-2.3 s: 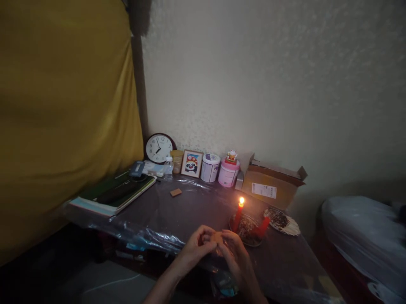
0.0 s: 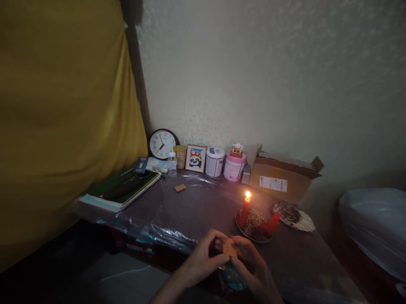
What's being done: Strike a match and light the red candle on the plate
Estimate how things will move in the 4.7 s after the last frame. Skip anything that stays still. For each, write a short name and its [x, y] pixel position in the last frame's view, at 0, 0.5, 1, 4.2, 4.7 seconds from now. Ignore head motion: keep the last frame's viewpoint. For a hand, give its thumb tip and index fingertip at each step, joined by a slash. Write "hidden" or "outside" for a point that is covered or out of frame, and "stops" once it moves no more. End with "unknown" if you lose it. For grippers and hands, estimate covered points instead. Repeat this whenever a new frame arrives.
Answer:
small brown matchbox: [230, 249] [229, 249] [227, 247] [218, 238] [216, 237]
left hand: [230, 258]/[229, 243] [231, 259]/[231, 244] [227, 254]/[228, 241] [213, 233]/[218, 230] [211, 232]/[215, 228]

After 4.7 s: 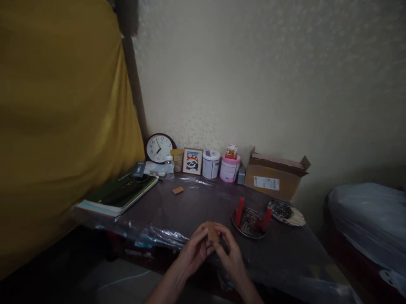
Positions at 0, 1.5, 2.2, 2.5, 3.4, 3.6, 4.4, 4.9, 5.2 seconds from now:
small brown matchbox: [213, 234] [217, 245] [215, 249] [215, 250] [215, 254] [216, 253] [215, 243] [212, 235] [213, 233]
left hand: [208, 229]/[212, 225] [212, 238]/[222, 234] [212, 239]/[222, 242] [211, 241]/[221, 243] [212, 245]/[222, 245] [212, 245]/[222, 241] [210, 240]/[216, 226] [207, 232]/[210, 219] [208, 230]/[211, 222]
right hand: [215, 240]/[214, 229] [225, 233]/[225, 238] [224, 241]/[222, 244] [225, 243]/[222, 247] [225, 247]/[223, 251] [228, 245]/[225, 250] [231, 238]/[231, 241] [222, 245]/[223, 249] [221, 243]/[222, 247]

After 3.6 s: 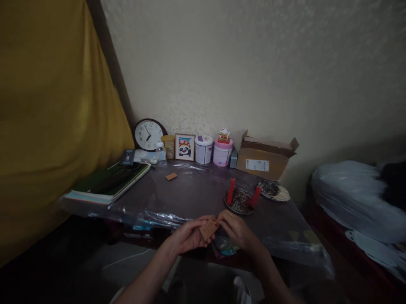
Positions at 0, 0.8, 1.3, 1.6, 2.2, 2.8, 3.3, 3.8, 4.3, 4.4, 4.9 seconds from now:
small brown matchbox: [209, 229] [208, 220] [205, 213] [205, 212] [207, 209] [207, 210] [208, 210] [211, 211] stops
wooden matchstick: hidden [224, 213] hidden hidden hidden [216, 213] [223, 209] stops
left hand: [205, 222]/[215, 218] [203, 218]/[209, 205] [200, 211]/[203, 200] [201, 209]/[204, 202] [202, 207]/[205, 201] [208, 213]/[206, 201] [208, 213]/[208, 202] [211, 215]/[210, 207] stops
right hand: [220, 221]/[218, 225] [223, 215]/[223, 217] [214, 221]/[215, 225] [213, 220]/[214, 223] [216, 216]/[217, 217] [218, 214]/[220, 217] [224, 209]/[227, 201] [226, 210]/[224, 209] stops

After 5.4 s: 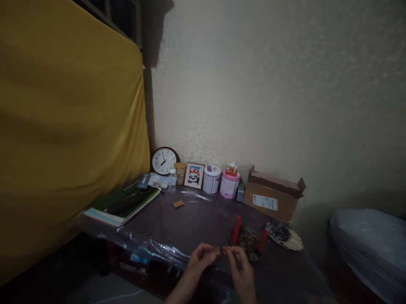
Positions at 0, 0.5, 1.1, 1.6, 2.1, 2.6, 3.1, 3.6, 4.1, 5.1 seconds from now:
small brown matchbox: [216, 251] [212, 264] [219, 268] [219, 268] [220, 268] [217, 270] [218, 271] [217, 273] [204, 276] [189, 288]
wooden matchstick: [224, 250] [220, 262] [226, 268] [227, 267] [233, 266] [236, 265] [226, 269] [241, 262] [246, 255] [248, 247]
left hand: [214, 254]/[213, 251] [208, 267]/[209, 263] [214, 274]/[215, 269] [213, 273]/[214, 267] [214, 275]/[215, 268] [213, 275]/[214, 270] [213, 277]/[214, 272] [213, 279]/[215, 272] [199, 277]/[201, 274] [180, 292]/[183, 283]
right hand: [227, 252]/[225, 252] [227, 268]/[224, 265] [231, 280]/[228, 274] [235, 280]/[231, 275] [238, 273]/[233, 269] [243, 273]/[241, 272] [234, 283]/[230, 277] [245, 265]/[241, 262] [256, 262]/[254, 260] [257, 254]/[254, 254]

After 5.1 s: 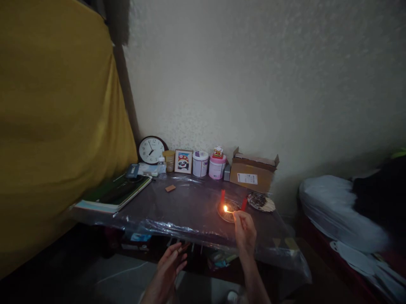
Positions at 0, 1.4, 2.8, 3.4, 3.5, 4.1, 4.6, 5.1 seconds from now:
small brown matchbox: [184, 247] [202, 200] [198, 204] [198, 204] [198, 204] [198, 205] [198, 205] [194, 204]
wooden matchstick: [230, 211] [230, 189] [228, 189] [227, 190] [227, 190] [226, 190] [227, 190] [241, 184]
left hand: [176, 250]/[179, 244] [197, 202]/[199, 200] [194, 206]/[196, 204] [194, 205]/[196, 203] [194, 205]/[196, 203] [194, 206]/[196, 203] [194, 206]/[196, 204] [191, 205]/[193, 202]
right hand: [236, 214]/[234, 216] [236, 190]/[234, 192] [233, 191]/[231, 194] [232, 191]/[230, 194] [232, 192]/[230, 194] [232, 192]/[230, 194] [233, 192]/[231, 195] [244, 190]/[242, 193]

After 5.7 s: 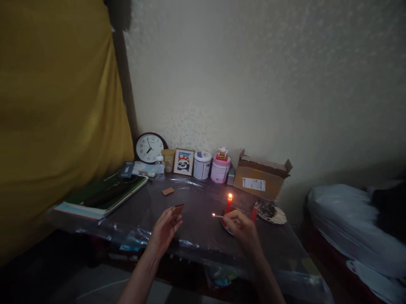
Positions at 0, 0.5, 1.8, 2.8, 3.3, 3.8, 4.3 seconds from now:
small brown matchbox: [178, 209] [178, 210] [183, 211] [192, 212] [194, 212] [195, 213] [204, 228]
wooden matchstick: [218, 216] [221, 220] [243, 234] [291, 224] [278, 218] hidden hidden
left hand: [172, 212]/[174, 208] [173, 213]/[174, 209] [177, 214]/[181, 209] [186, 214]/[189, 210] [188, 215]/[190, 211] [189, 215]/[192, 211] [202, 230]/[203, 223]
right hand: [227, 218]/[229, 225] [226, 226]/[229, 233] [253, 234]/[255, 237] [298, 227]/[295, 228] [283, 219]/[282, 221] [289, 217]/[287, 218] [225, 231]/[222, 231]

